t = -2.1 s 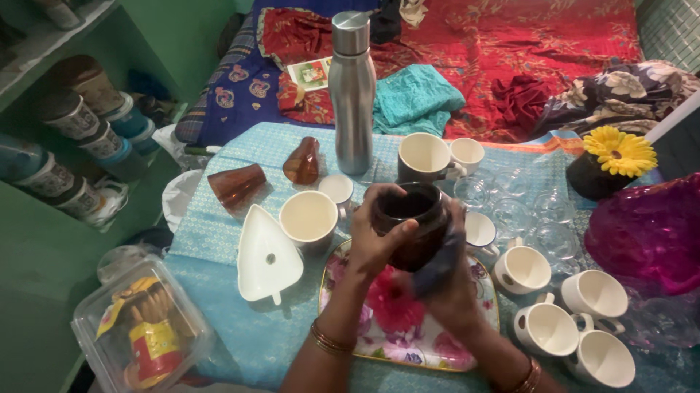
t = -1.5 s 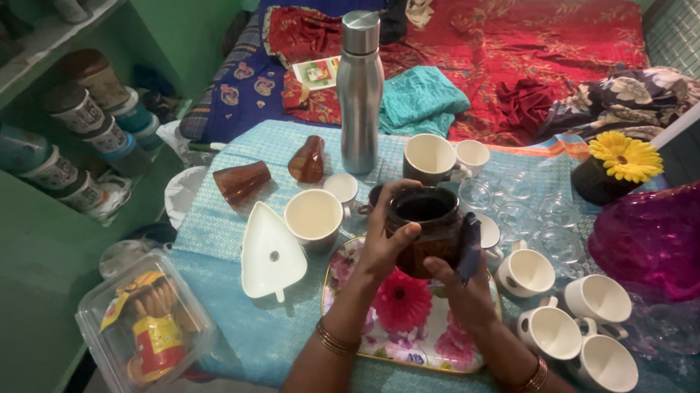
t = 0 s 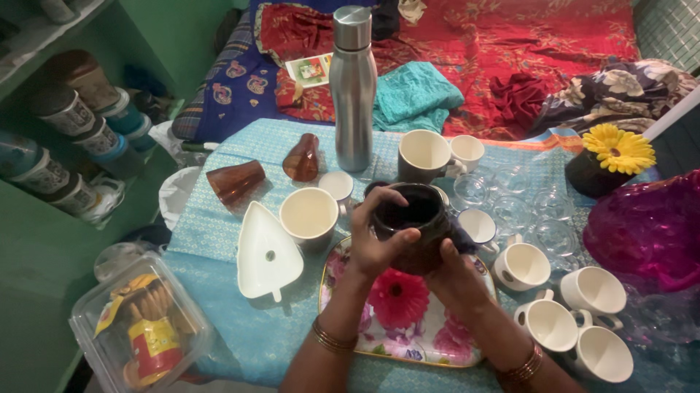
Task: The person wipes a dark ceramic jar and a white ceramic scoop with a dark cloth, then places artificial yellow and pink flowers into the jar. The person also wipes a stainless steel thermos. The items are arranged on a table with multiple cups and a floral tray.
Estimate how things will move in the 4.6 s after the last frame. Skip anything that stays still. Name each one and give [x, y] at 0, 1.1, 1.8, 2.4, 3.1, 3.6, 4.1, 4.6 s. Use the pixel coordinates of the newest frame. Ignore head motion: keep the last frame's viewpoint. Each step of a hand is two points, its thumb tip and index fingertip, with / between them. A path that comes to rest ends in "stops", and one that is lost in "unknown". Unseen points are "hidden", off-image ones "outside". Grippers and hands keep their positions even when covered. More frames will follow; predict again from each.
dark ceramic jar: [412, 226] [421, 233] [402, 218] [447, 247] [434, 233] [430, 226] [426, 229] [432, 241]
dark patterned cloth: [460, 237] [487, 247] [464, 245] [501, 236] [478, 263] [477, 261] [467, 268] [489, 251]
left hand: [417, 234]/[402, 204] [423, 234]/[406, 203] [422, 220]/[384, 187] [453, 241]/[430, 196] [450, 234]/[418, 195] [443, 229]/[413, 190] [440, 231]/[413, 192] [438, 235]/[420, 194]
right hand: [448, 241]/[423, 224] [476, 226]/[434, 220] [472, 215]/[461, 209] [482, 218]/[464, 212] [470, 236]/[458, 214] [466, 239]/[459, 216] [448, 242]/[457, 211] [474, 230]/[457, 216]

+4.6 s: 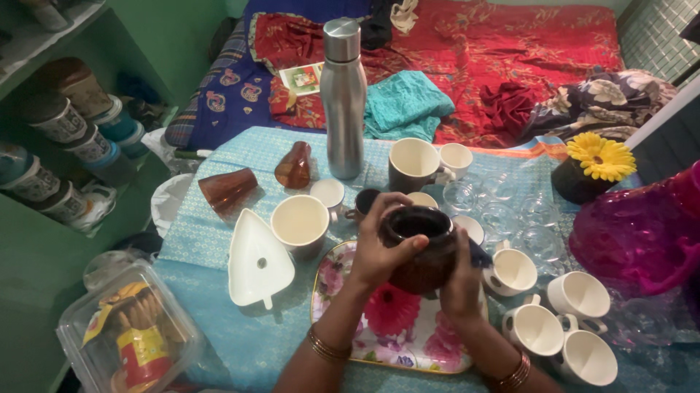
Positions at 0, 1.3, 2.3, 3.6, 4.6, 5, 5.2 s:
dark ceramic jar: [420, 247] [396, 224] [379, 243] [413, 289] stops
dark patterned cloth: [477, 255] hidden [447, 292] [387, 226] [432, 206] [426, 199] [380, 240]
pink artificial flower: [392, 307] [392, 307] [430, 311] [386, 199] [390, 211] [395, 209] [382, 207]
left hand: [426, 240]/[409, 201] [417, 241]/[380, 202] [410, 234]/[376, 210] [397, 220]/[405, 199] [391, 214]/[397, 207] [391, 212]/[393, 196] [391, 226]/[389, 201]
right hand: [462, 235]/[446, 222] [445, 235]/[412, 224] [451, 307]/[438, 291] [396, 230]/[381, 200] [484, 195]/[466, 174] [446, 210]/[446, 163] [406, 251]/[387, 212]

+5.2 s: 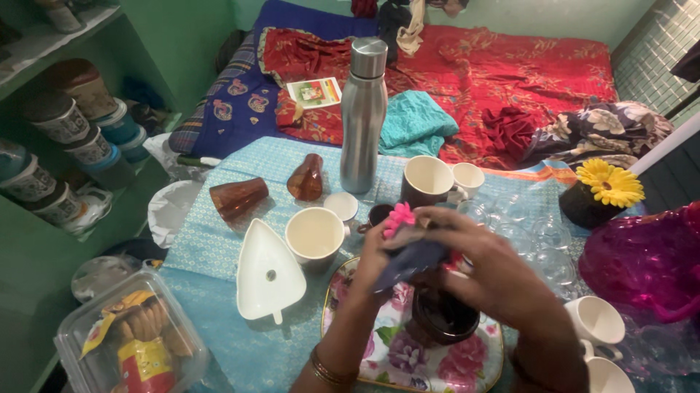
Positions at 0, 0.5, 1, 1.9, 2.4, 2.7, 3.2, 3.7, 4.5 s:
dark patterned cloth: [413, 260] [502, 210] [431, 278] [604, 234] [664, 319] [665, 320] [570, 264] [363, 273] [306, 337]
pink artificial flower: [407, 225] [427, 232] [422, 227] [434, 232] [464, 307] [457, 305] [458, 302] [458, 302] [448, 311]
left hand: [416, 245]/[413, 219] [430, 235]/[413, 215] [440, 244]/[422, 207] [435, 238]/[415, 203] [463, 295]/[454, 273] [463, 295]/[449, 276] [469, 281]/[464, 213] [352, 255]/[370, 257] [434, 334]/[423, 277]
right hand: [439, 272]/[422, 232] [533, 213]/[534, 184] [464, 267]/[435, 241] [532, 246]/[514, 236] [506, 274]/[495, 258] [531, 281]/[526, 259] [509, 252]/[513, 224] [466, 293]/[459, 253] [429, 373]/[440, 300]

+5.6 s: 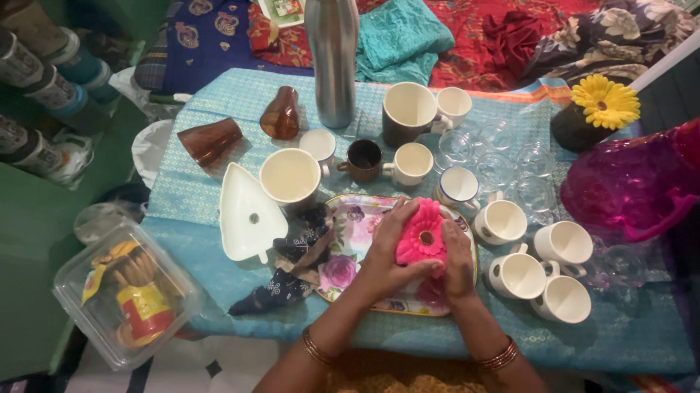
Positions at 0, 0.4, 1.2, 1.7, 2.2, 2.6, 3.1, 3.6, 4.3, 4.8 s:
dark ceramic jar: hidden hidden hidden hidden hidden hidden hidden [215, 106] [189, 82] [189, 82]
pink artificial flower: [425, 236] [433, 235] [427, 236] [435, 241] [428, 243] [428, 243] [403, 235] [215, 55] [227, 53] [228, 52]
left hand: [437, 265]/[415, 201] [415, 225]/[415, 183] [411, 232]/[395, 201] [420, 222]/[439, 205] [419, 227]/[432, 205] [397, 210]/[402, 178] [384, 178]/[399, 173] [361, 167]/[382, 169] [398, 193]/[399, 173] [393, 193]/[395, 177]
right hand: [449, 224]/[437, 209] [518, 219]/[474, 182] [474, 231]/[449, 212] [385, 311]/[399, 268] [433, 300]/[434, 267] [460, 273]/[489, 219] [400, 271]/[393, 204] [211, 99]/[201, 34] [194, 25]/outside [238, 40]/[241, 28]

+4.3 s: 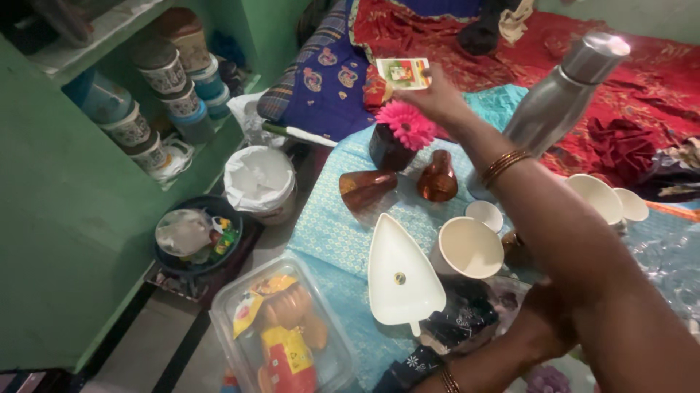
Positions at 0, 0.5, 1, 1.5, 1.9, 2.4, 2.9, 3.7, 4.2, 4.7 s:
dark ceramic jar: [392, 146] [392, 146] [392, 146] [392, 146] [392, 146] [400, 153] [403, 158] stops
dark patterned cloth: [448, 327] [448, 327] [448, 327] [448, 327] [448, 327] [448, 327] [448, 327] [448, 327] [473, 328] [521, 378]
left hand: [592, 317]/[592, 293] [597, 320]/[597, 300] [597, 323]/[597, 307] [609, 315]/[605, 301] [612, 328]/[607, 308] [595, 329]/[585, 314] [610, 323]/[595, 302] [615, 322]/[613, 308] [509, 348]/[488, 324] outside/[565, 389]
right hand: [399, 97]/[422, 73] [422, 115]/[427, 105] [396, 150]/[390, 135] [430, 118]/[438, 125] [442, 126]/[447, 112] [401, 161]/[432, 91] [422, 157]/[450, 119] [644, 330]/[643, 311] [536, 385]/[519, 342] outside/[560, 372]

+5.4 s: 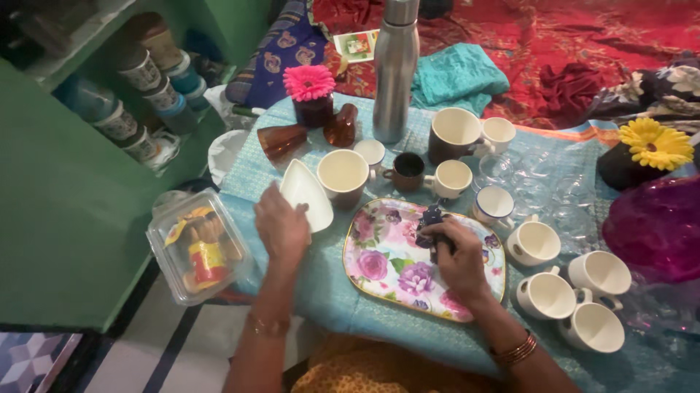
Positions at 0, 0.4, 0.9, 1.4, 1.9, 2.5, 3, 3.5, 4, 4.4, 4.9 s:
dark patterned cloth: [432, 229] [457, 193] [428, 193] [436, 192] [443, 196] [425, 206] [455, 177] [425, 200] [427, 204] [426, 204] [435, 205]
white leaf-shaped ceramic scoop: [305, 198] [284, 173] [467, 178] [458, 176] [462, 180] [442, 172] [455, 181] [425, 161] [437, 167] stops
left hand: [299, 205]/[275, 183] [263, 182]/[257, 166] [427, 164]/[455, 164] [421, 165]/[450, 175] [427, 165]/[460, 183] [404, 158]/[440, 169] [418, 174]/[449, 180] [386, 151]/[427, 151] [395, 167]/[426, 172] [410, 178]/[417, 165] [385, 152]/[431, 152]
right hand: [438, 237]/[424, 229] [459, 207]/[461, 194] [431, 212]/[433, 196] [430, 203]/[431, 191] [441, 207]/[442, 196] [427, 222]/[427, 212] [446, 198]/[451, 186] [414, 220]/[421, 191] [418, 212]/[426, 174] [420, 210]/[431, 177] [426, 207]/[427, 186]

